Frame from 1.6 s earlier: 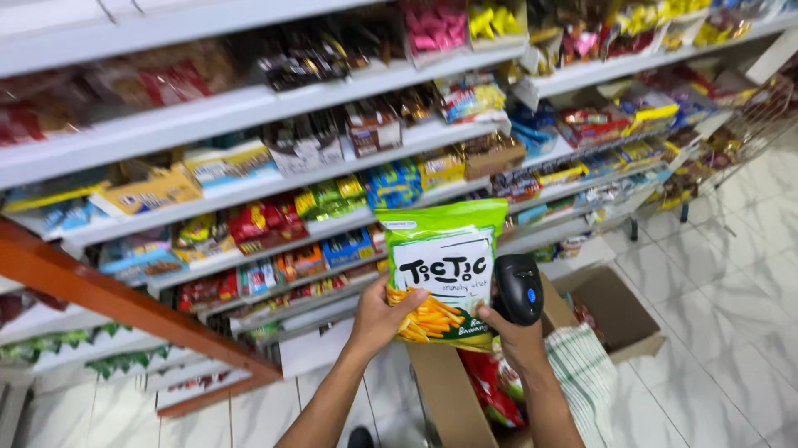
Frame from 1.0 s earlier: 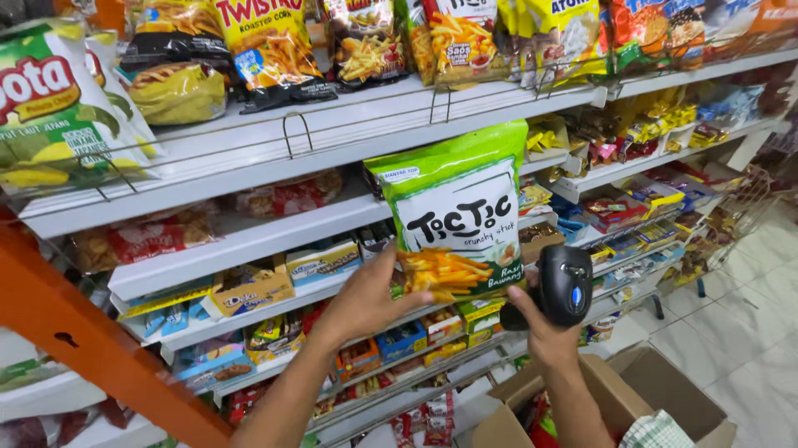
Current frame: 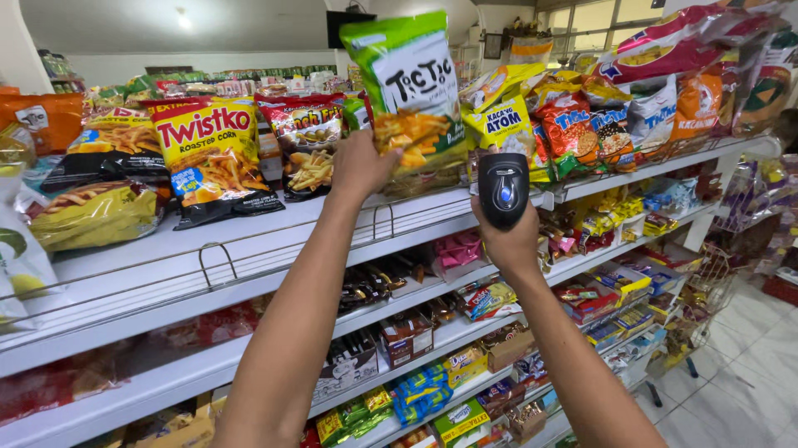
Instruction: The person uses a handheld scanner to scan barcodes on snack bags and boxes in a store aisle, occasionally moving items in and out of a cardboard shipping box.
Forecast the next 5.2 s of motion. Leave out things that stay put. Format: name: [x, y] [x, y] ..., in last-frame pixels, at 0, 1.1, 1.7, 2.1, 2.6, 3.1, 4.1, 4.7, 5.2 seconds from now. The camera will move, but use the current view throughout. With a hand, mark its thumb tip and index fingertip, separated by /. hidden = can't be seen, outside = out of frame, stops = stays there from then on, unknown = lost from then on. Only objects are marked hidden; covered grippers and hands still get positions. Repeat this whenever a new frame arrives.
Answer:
green TicTic snack bag: [409, 97] [400, 189] hidden hidden hidden hidden hidden hidden hidden
black handheld barcode scanner: [503, 189] [557, 298] outside outside outside outside outside outside outside
left hand: [402, 153]/[381, 142] [508, 327]/[507, 308] outside outside outside outside outside outside outside
right hand: [473, 202]/[489, 197] [523, 304]/[533, 281] outside outside outside outside outside outside outside

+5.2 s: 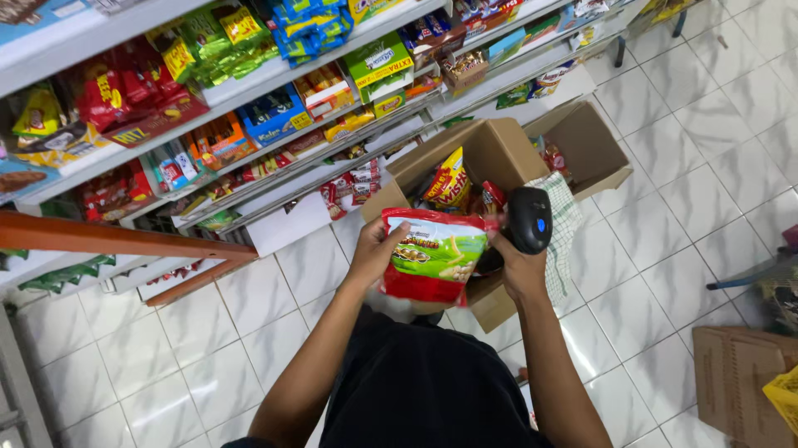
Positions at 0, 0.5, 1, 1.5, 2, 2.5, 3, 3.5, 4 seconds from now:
black handheld barcode scanner: [527, 220] [534, 227] [516, 230] [511, 234] [513, 225] [544, 210] [525, 217] [524, 209] [524, 218]
red French Fries snack bag: [431, 258] [461, 260] [477, 280] [477, 279] [481, 266] [476, 238] [464, 211] [461, 187] [445, 177]
left hand: [406, 225]/[412, 223] [423, 218]/[429, 214] [490, 245]/[482, 234] [482, 234]/[473, 228] [469, 208]/[460, 203] [445, 229]/[447, 215] [434, 239]/[420, 211] [417, 226]/[415, 212] [439, 209]/[437, 199]
right hand: [490, 235]/[502, 218] [495, 242]/[509, 228] [486, 259]/[494, 229] [486, 264]/[493, 236] [491, 255]/[494, 230] [514, 227]/[521, 206] [491, 237]/[502, 220] [482, 229]/[498, 205] [495, 232]/[500, 225]

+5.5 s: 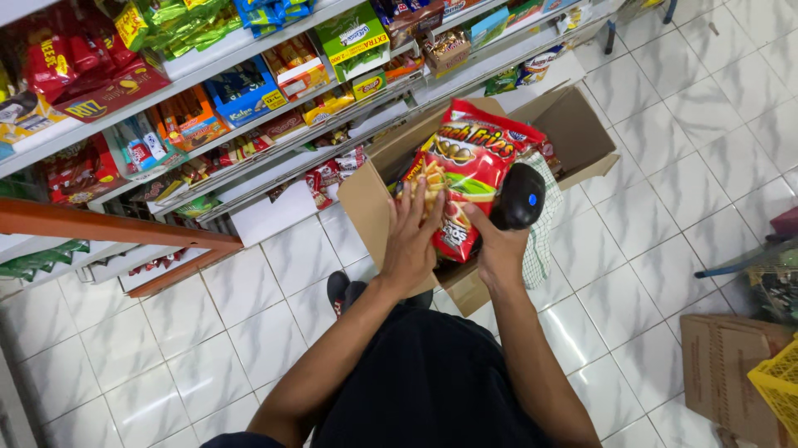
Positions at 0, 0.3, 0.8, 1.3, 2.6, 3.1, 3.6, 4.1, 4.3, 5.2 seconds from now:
black handheld barcode scanner: [520, 198] [526, 204] [502, 157] [338, 3] hidden hidden hidden outside [472, 65] [519, 250]
red French Fries snack bag: [466, 178] [459, 194] [398, 206] [196, 101] hidden hidden hidden hidden hidden hidden
yellow and black Twistko snack bag: [424, 171] [424, 171] [424, 171] [424, 171] [424, 171] [424, 171] [424, 171] [424, 171] [424, 171] [461, 169]
left hand: [430, 237]/[444, 193] [412, 223]/[393, 177] [363, 227]/[362, 199] [147, 157]/[139, 121] unknown
right hand: [470, 209]/[496, 182] [480, 226]/[499, 185] [460, 172]/[478, 151] [284, 47]/[303, 8] unknown

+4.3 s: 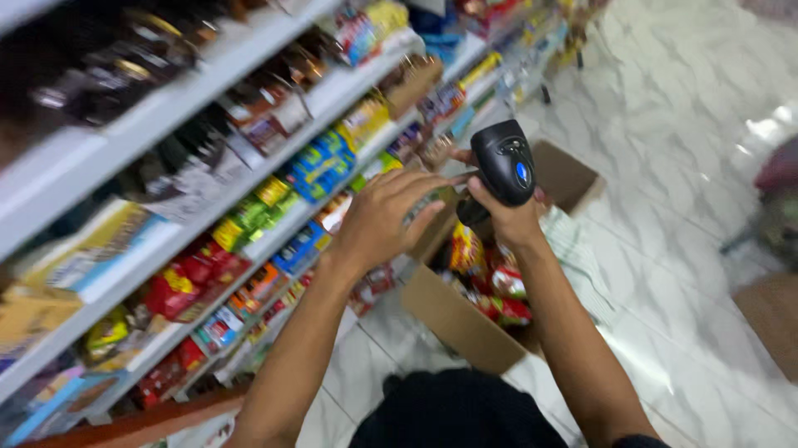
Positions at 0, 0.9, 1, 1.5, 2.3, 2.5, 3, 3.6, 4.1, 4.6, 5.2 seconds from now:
black handheld barcode scanner: [504, 163] [562, 280] [560, 278] [550, 277] [530, 265] [514, 277] [484, 279] [493, 277] [480, 288] [498, 272] [507, 266]
yellow and black Twistko snack bag: [466, 251] [478, 229] [477, 230] [480, 231] [476, 281] [463, 289] [434, 304] [440, 304] [427, 282] [437, 292] [440, 280]
left hand: [440, 210]/[448, 182] [475, 260]/[467, 251] [474, 261]/[470, 250] [470, 255]/[471, 254] [429, 260]/[427, 251] [412, 261]/[408, 251] [421, 301]/[404, 284] [400, 293]/[402, 281] [456, 311]/[415, 284] [426, 307]/[418, 288] [440, 317]/[415, 286]
right hand: [469, 184]/[469, 151] [550, 281]/[539, 281] [549, 282]/[538, 282] [541, 284]/[531, 284] [513, 291]/[513, 263] [497, 307]/[494, 273] [471, 308]/[470, 280] [470, 302]/[471, 275] [463, 312]/[460, 293] [479, 299]/[479, 269] [485, 295]/[487, 277]

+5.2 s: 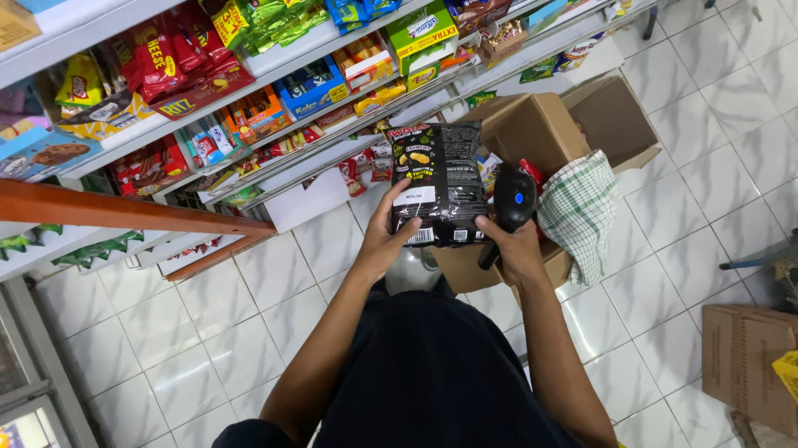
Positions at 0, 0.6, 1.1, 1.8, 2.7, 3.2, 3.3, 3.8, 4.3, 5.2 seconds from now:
black handheld barcode scanner: [514, 199] [512, 198] [484, 211] [433, 244] [582, 218] [577, 220] [526, 222] [425, 182] [369, 172] [273, 280]
yellow and black Twistko snack bag: [438, 184] [440, 186] [400, 159] [394, 149] [514, 202] [511, 189] [505, 173] [398, 157] [337, 183] [288, 158]
white and green checked cloth: [579, 212] [579, 212] [579, 212] [579, 212] [570, 193] [589, 206] [558, 188] [456, 139] [366, 195] [280, 205]
left hand: [422, 221]/[410, 180] [416, 220]/[426, 200] [404, 213]/[397, 175] [412, 215]/[396, 165] [493, 226]/[497, 199] [498, 227]/[487, 196] [494, 229]/[494, 203] [405, 227]/[405, 197] [338, 243]/[339, 214] [292, 241]/[300, 219]
right hand: [478, 220]/[488, 204] [478, 220]/[486, 198] [455, 229]/[469, 217] [414, 274]/[419, 276] [566, 229]/[590, 220] [548, 234]/[557, 227] [512, 240]/[529, 215] [414, 206]/[426, 181] [340, 196]/[360, 159] [296, 284]/[272, 249]

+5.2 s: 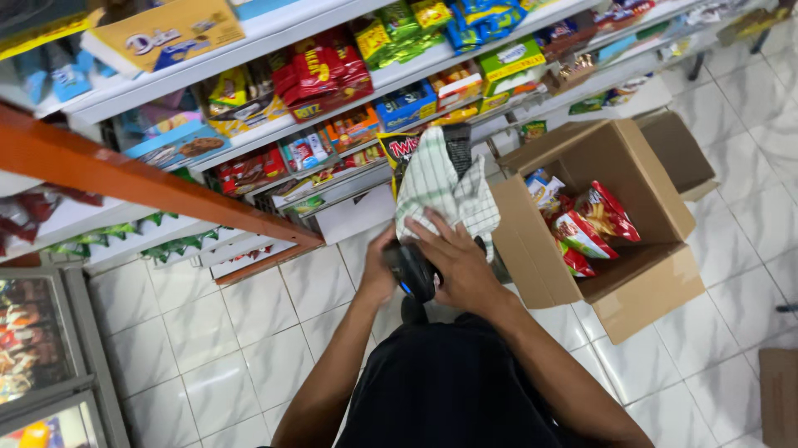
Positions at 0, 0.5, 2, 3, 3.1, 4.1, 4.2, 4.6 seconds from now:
black handheld barcode scanner: [410, 270] [568, 214] [658, 246] [486, 197] [478, 188] [467, 22] outside hidden
yellow and black Twistko snack bag: [414, 162] [474, 195] [581, 215] [406, 201] [391, 207] outside outside hidden
white and green checked cloth: [444, 197] [530, 255] [704, 257] [652, 250] [652, 250] hidden hidden hidden
left hand: [408, 238]/[415, 219] [432, 229]/[428, 182] [556, 221]/[562, 215] [421, 237]/[396, 214] [406, 251]/[383, 227] [246, 60]/outside outside unknown
right hand: [427, 277]/[417, 239] [547, 242]/[534, 222] [631, 253]/[637, 243] [456, 220]/[459, 199] [449, 213]/[461, 202] [396, 81]/[406, 12] [398, 9]/outside unknown

